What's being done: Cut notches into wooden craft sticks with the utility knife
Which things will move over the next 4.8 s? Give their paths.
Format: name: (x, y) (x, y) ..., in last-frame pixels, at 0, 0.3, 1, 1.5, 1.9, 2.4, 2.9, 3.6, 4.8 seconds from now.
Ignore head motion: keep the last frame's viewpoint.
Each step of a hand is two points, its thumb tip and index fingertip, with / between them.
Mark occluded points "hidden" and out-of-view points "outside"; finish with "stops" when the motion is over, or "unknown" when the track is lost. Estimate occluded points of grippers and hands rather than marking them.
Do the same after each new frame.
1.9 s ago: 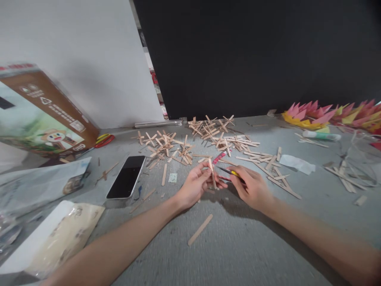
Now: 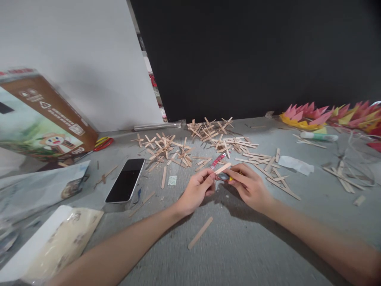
wooden craft stick: (220, 170) (222, 172) (222, 172) (224, 173) (223, 173) (224, 173) (218, 167) (225, 169) (212, 173)
yellow and black utility knife: (230, 179) (230, 180) (230, 180) (230, 182) (230, 182) (230, 182) (231, 174) (243, 174) (237, 190)
right hand: (231, 180)/(221, 172) (231, 180)/(221, 173) (231, 180)/(220, 174) (232, 181)/(220, 175) (232, 180)/(219, 176) (231, 180)/(219, 175) (232, 175)/(222, 170) (228, 178)/(230, 164) (228, 192)/(225, 182)

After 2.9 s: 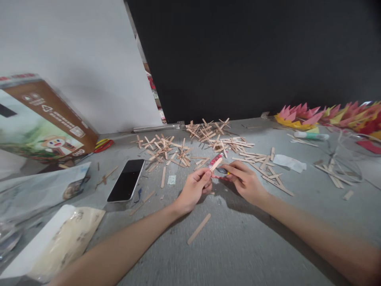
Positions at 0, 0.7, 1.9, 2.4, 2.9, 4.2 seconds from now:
wooden craft stick: (215, 166) (222, 168) (210, 172) (219, 171) (220, 172) (222, 174)
yellow and black utility knife: (227, 172) (239, 173) (233, 188) (225, 180) stops
left hand: (211, 171)/(212, 179) (218, 175)/(217, 176) (216, 174)/(216, 179) (215, 174)/(215, 181) (216, 175)/(215, 184) (216, 178)/(217, 187)
right hand: (229, 174)/(219, 169) (225, 176)/(226, 163) (225, 189)/(222, 180) (228, 180)/(219, 175) (228, 180)/(218, 176) (229, 182)/(218, 180)

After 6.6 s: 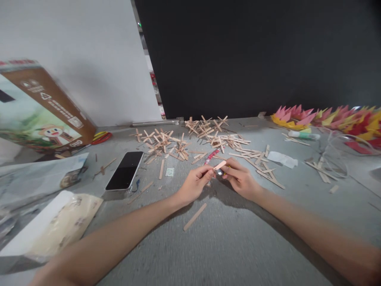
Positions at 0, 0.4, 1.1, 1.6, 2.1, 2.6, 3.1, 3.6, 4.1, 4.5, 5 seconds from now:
wooden craft stick: (218, 166) (217, 166) (210, 159) (208, 158) (213, 161) (212, 160) (209, 158) (208, 158) (208, 161) stops
yellow and black utility knife: (221, 173) (221, 173) (227, 167) (225, 169) (225, 169) (225, 169) (230, 168) (226, 190) (226, 191) (226, 192) (228, 194)
pink striped pencil: hidden hidden (216, 171) (216, 171) (217, 171) (217, 171) (220, 172) (212, 221) stops
left hand: (214, 171)/(214, 179) (214, 170)/(214, 179) (207, 163)/(209, 170) (208, 164)/(210, 163) (210, 167)/(211, 166) (208, 164)/(209, 169) (209, 165)/(207, 172) (207, 164)/(210, 174) stops
right hand: (224, 174)/(213, 170) (224, 173)/(214, 170) (226, 170)/(218, 165) (225, 172)/(219, 169) (224, 172)/(219, 169) (225, 172)/(218, 169) (231, 171)/(223, 166) (219, 172)/(218, 177) (216, 173)/(220, 183) stops

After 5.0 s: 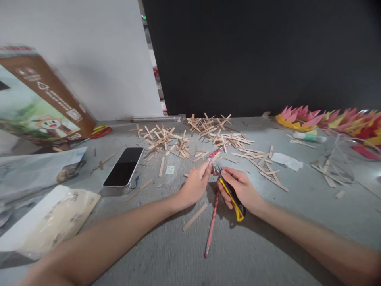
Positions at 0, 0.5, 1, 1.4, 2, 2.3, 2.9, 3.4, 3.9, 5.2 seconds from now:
wooden craft stick: (211, 161) (211, 161) (210, 171) (210, 168) (229, 191) stops
yellow and black utility knife: (231, 195) (235, 188) (234, 164) (237, 169) (237, 174) (248, 172) (245, 185) (245, 186) (245, 186) (241, 188)
left hand: (212, 165)/(212, 176) (212, 165)/(215, 171) (219, 173)/(216, 177) (217, 168)/(213, 174) (220, 185)/(225, 187) (219, 185)/(226, 189) (216, 185)/(226, 191) stops
right hand: (220, 172)/(222, 182) (228, 165)/(224, 169) (223, 165)/(230, 171) (220, 168)/(232, 177) (228, 177)/(241, 182) (241, 176)/(250, 184) (241, 189)/(253, 195) (240, 189)/(252, 195) (240, 190)/(252, 195) (237, 192)/(247, 198)

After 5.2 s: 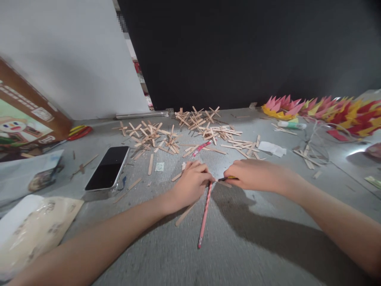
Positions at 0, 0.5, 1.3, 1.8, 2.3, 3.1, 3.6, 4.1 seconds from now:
wooden craft stick: (222, 183) (221, 182) (195, 156) (202, 155) (205, 157) stops
yellow and black utility knife: (231, 179) (243, 171) (239, 154) (227, 182) (225, 173) (226, 173) (226, 176) (227, 191)
left hand: (206, 179)/(216, 183) (207, 177)/(214, 181) (198, 165)/(201, 165) (204, 163)/(203, 163) (206, 166)/(203, 170) (203, 169)/(202, 171) stops
right hand: (227, 182)/(236, 187) (227, 172)/(238, 178) (233, 155)/(234, 147) (216, 163)/(216, 172) (214, 170)/(220, 180) (215, 170)/(222, 179) (214, 170)/(219, 181) (211, 170)/(214, 180)

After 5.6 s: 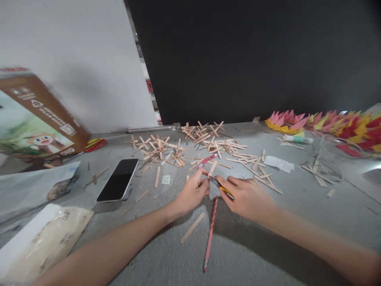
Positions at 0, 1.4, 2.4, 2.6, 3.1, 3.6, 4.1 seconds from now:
wooden craft stick: (211, 171) (214, 183) (215, 184) (216, 183) (213, 172) (211, 169) (202, 163)
yellow and black utility knife: (226, 191) (229, 193) (227, 192) (225, 192) (223, 195) (227, 193) (236, 180)
left hand: (212, 178)/(211, 180) (215, 187)/(216, 190) (218, 187)/(219, 190) (218, 193)/(219, 192) (212, 178)/(212, 181) (210, 174)/(207, 181) (206, 169)/(203, 183)
right hand: (223, 188)/(217, 179) (231, 186)/(220, 186) (230, 186)/(220, 185) (228, 187)/(219, 187) (228, 189)/(219, 190) (223, 189)/(220, 190) (229, 180)/(227, 174)

